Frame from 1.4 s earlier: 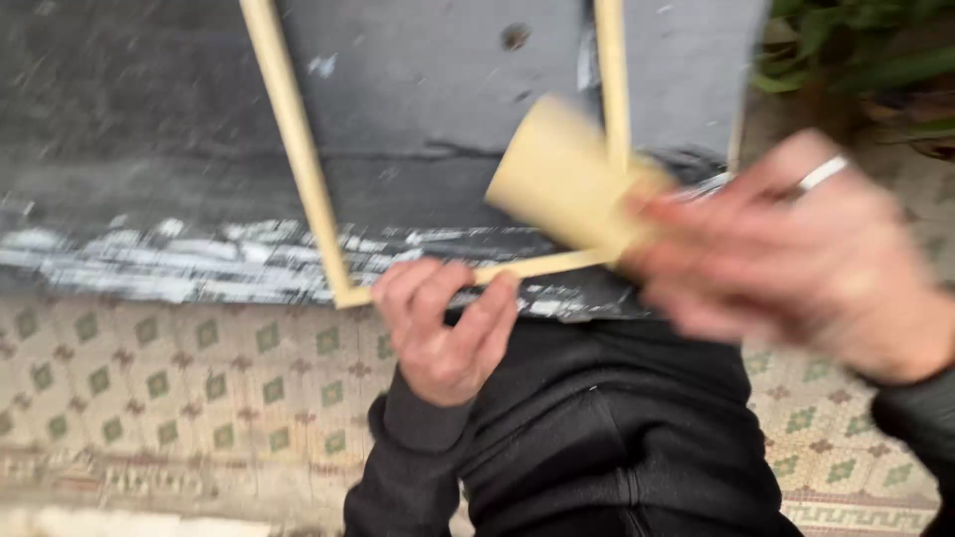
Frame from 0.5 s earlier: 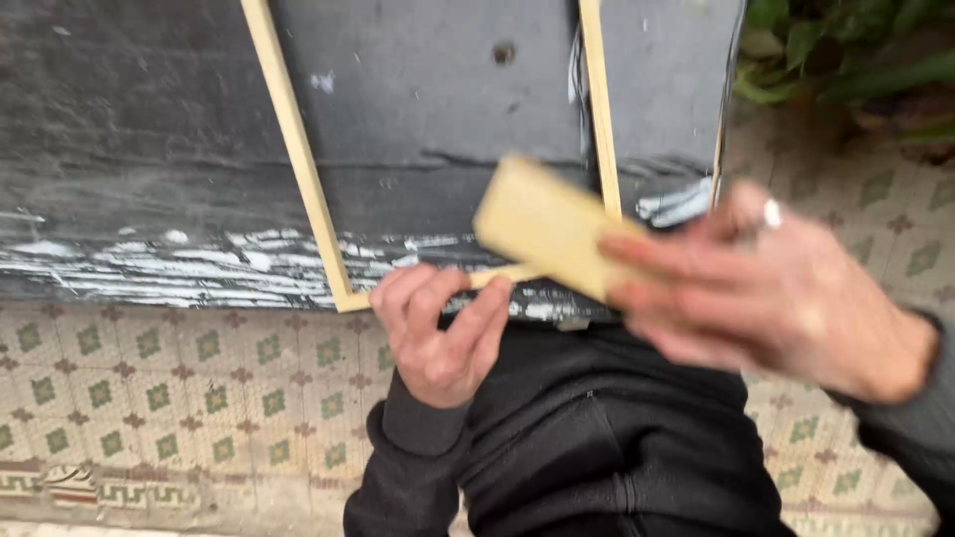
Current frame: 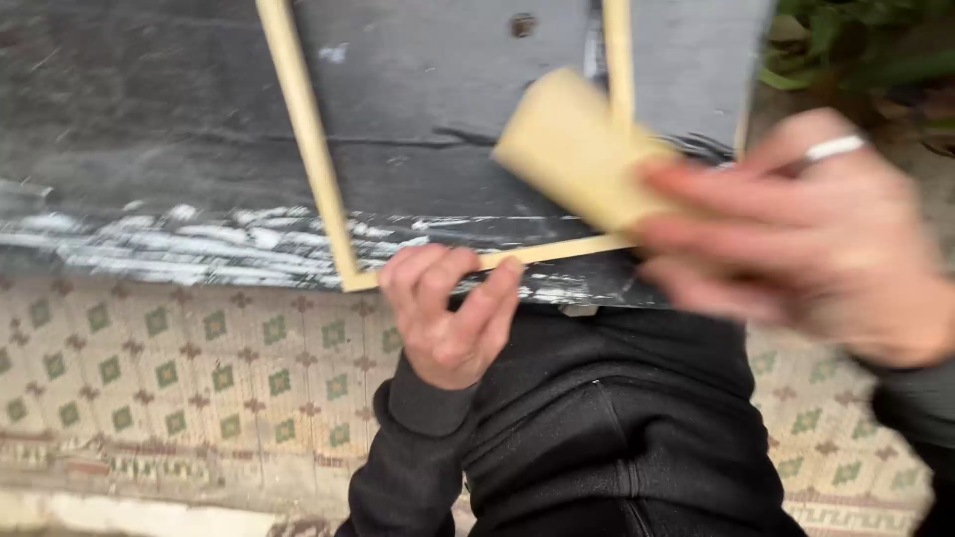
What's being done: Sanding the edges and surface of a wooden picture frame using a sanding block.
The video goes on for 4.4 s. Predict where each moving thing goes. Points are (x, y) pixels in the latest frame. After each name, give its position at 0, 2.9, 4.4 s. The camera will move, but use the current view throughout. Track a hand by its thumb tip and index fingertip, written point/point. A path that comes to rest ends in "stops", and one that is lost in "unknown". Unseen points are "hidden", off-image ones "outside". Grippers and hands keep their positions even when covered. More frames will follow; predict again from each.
light wooden picture frame: (463, 97) (501, 27) (409, 110)
yellow sanding block: (627, 182) outside (691, 188)
left hand: (517, 275)/(516, 264) (682, 62)/outside (535, 255)/(545, 255)
right hand: (673, 298)/(648, 254) outside (703, 292)/(680, 236)

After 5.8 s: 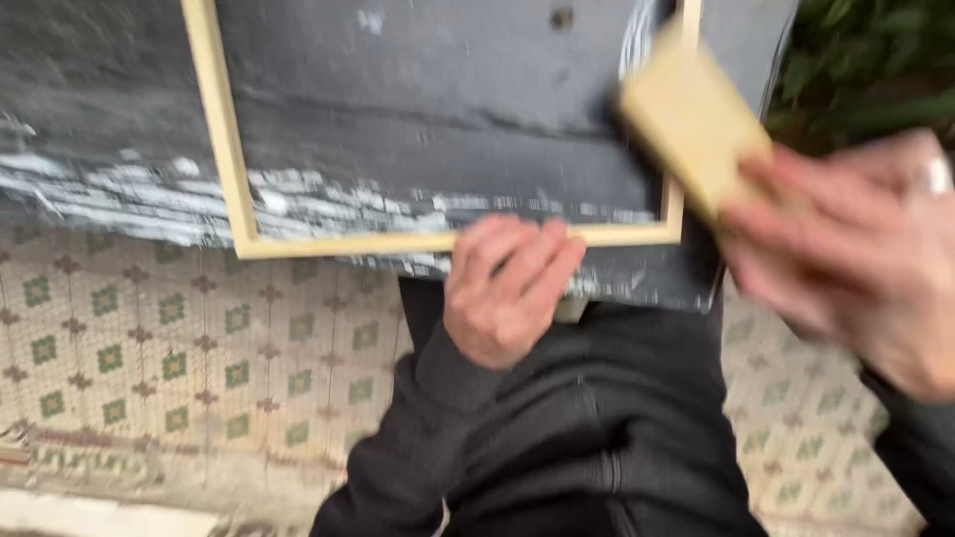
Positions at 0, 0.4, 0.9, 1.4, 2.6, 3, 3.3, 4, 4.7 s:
light wooden picture frame: (451, 82) (420, 67) (434, 88) (448, 86) (454, 84) (438, 90) (453, 82) (468, 97) (455, 80)
yellow sanding block: (724, 164) (622, 187) (646, 140) (693, 154) (664, 145) (637, 227) (664, 236) (721, 175) (645, 202)
left hand: (560, 250)/(573, 237) (541, 238)/(556, 222) (547, 250)/(560, 233) (559, 256)/(564, 241) (556, 256)/(573, 234) (560, 254)/(570, 242) (565, 251)/(574, 243) (568, 258)/(577, 250) (569, 242)/(558, 251)
right hand: (725, 266)/(713, 207) (679, 282)/(668, 230) (675, 260)/(665, 207) (692, 254)/(685, 211) (702, 262)/(673, 217) (703, 297)/(693, 249) (720, 312)/(710, 261) (725, 268)/(709, 215) (707, 293)/(694, 234)

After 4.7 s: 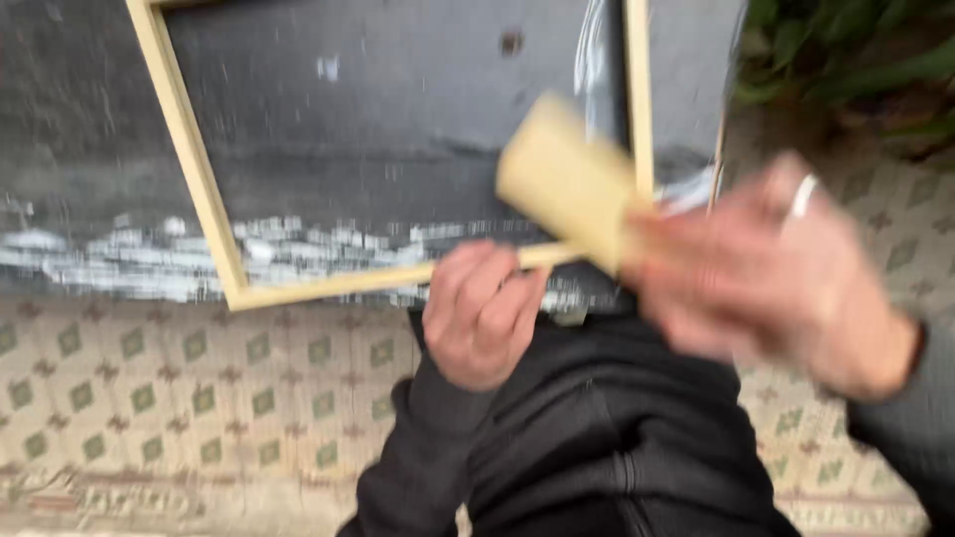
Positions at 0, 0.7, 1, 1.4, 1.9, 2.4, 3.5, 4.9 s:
light wooden picture frame: (406, 119) (422, 128) (416, 123) (399, 114) (415, 119) (396, 122) (375, 121) (388, 127)
yellow sanding block: (612, 216) (671, 228) (678, 192) (603, 176) (679, 180) (642, 241) (588, 252) (606, 251)
left hand: (541, 261)/(524, 276) (557, 276)/(526, 296) (548, 266)/(518, 287) (536, 254)/(511, 278) (543, 262)/(514, 284) (538, 266)/(505, 281) (515, 262)/(491, 278) (532, 267)/(497, 288)
right hand: (683, 303)/(661, 247) (670, 312)/(641, 272) (672, 320)/(647, 277) (684, 304)/(652, 237) (694, 273)/(679, 222) (640, 293)/(613, 252) (675, 314)/(642, 263) (688, 302)/(657, 256)

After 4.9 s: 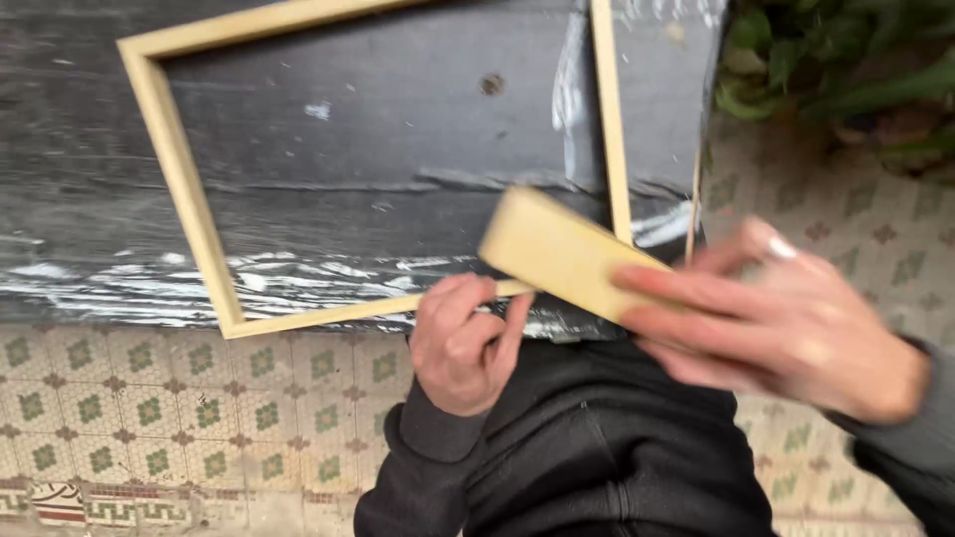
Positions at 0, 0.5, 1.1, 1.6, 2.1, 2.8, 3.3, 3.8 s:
light wooden picture frame: (391, 157) (397, 168) (397, 163) (429, 151) (496, 135) (451, 163) (462, 182) (466, 189)
yellow sanding block: (604, 280) (608, 271) (777, 264) (875, 260) (808, 275) (636, 275) (607, 297) (601, 280)
left hand: (531, 293)/(494, 317) (536, 299)/(502, 325) (623, 339)/(609, 288) (662, 150)/(597, 89) (515, 327)/(537, 272) (522, 310)/(526, 295) (531, 322)/(536, 303) (536, 317)/(542, 301)
right hand: (686, 334)/(654, 288) (683, 368)/(653, 324) unknown

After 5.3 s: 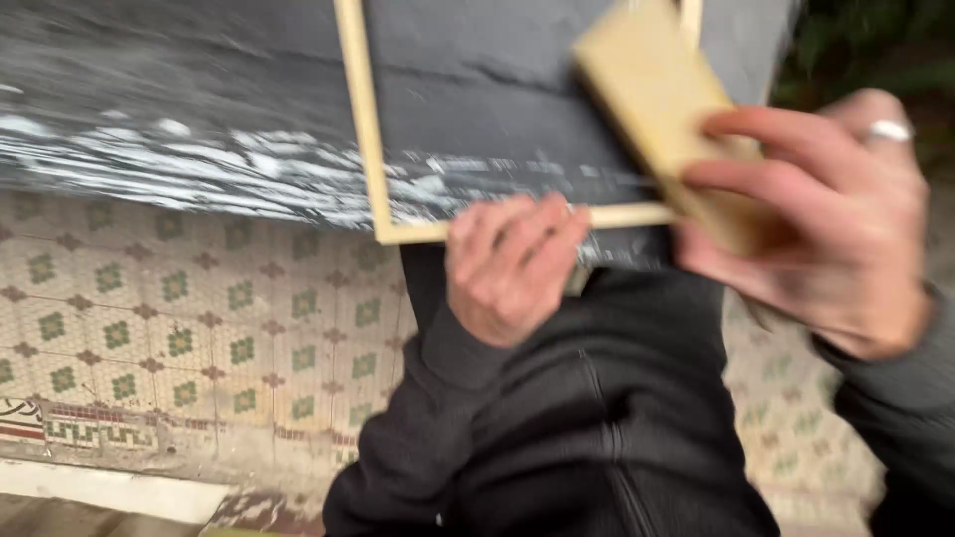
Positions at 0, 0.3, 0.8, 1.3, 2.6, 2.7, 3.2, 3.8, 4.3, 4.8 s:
light wooden picture frame: (522, 67) (520, 73) (534, 74) (525, 55) (518, 54) (533, 60) (516, 59) (524, 61) (514, 87) (525, 85)
yellow sanding block: (686, 134) (664, 169) (708, 182) (680, 152) (682, 165) (724, 140) (681, 194) (696, 195) (639, 203) (650, 144)
right hand: (699, 265)/(706, 199) (690, 267)/(705, 216) (689, 275)/(697, 227) (706, 254)/(705, 211) (706, 267)/(707, 211) (709, 261)/(716, 194) (693, 274)/(689, 216) (691, 289)/(693, 234) (683, 278)/(678, 216) (718, 251)/(702, 197)

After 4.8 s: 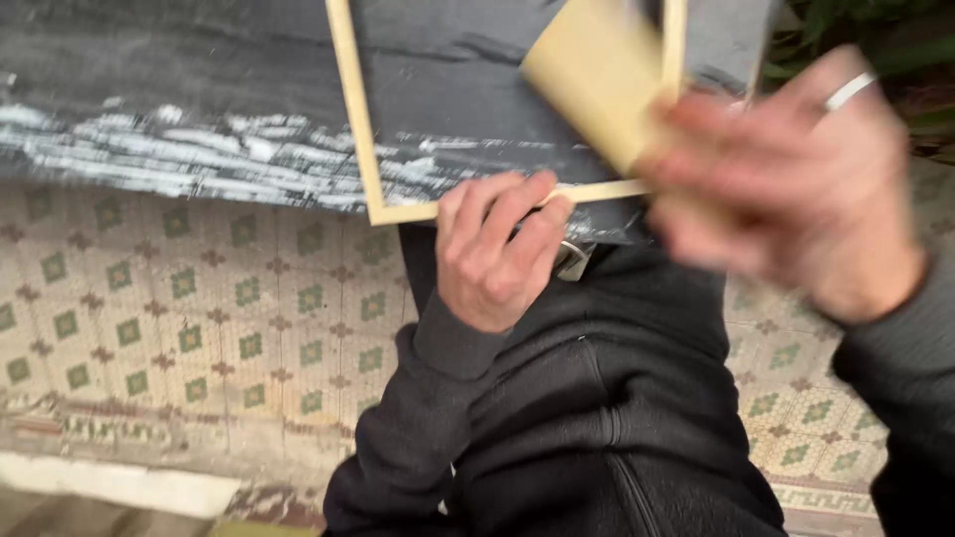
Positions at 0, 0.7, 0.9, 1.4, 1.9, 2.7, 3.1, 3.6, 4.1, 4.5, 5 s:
light wooden picture frame: (510, 52) (530, 39) (509, 48) (516, 35) (516, 33) (515, 42) (526, 31) (517, 39) (502, 39) (510, 5) (507, 27)
yellow sanding block: (642, 112) (696, 182) (635, 145) (691, 85) (711, 150) (687, 74) (678, 187) (719, 124) (681, 92) (684, 152) (686, 109)
left hand: (562, 218)/(564, 205) (562, 217)/(564, 203) (561, 212)/(567, 195) (562, 210)/(569, 190) (563, 211)/(567, 193) (563, 215)/(568, 202) (563, 209)/(565, 197) (561, 211)/(565, 193) (555, 205)/(560, 187) (551, 196)/(553, 184) (559, 200)/(560, 182)
right hand: (712, 220)/(695, 164) (681, 248)/(665, 195) (693, 226)/(692, 164) (699, 189)/(704, 145) (719, 250)/(719, 203) (696, 222)/(692, 156) (703, 240)/(698, 180) (697, 215)/(709, 149) (687, 210)/(686, 148) (729, 191)/(713, 164) (680, 216)/(664, 153)

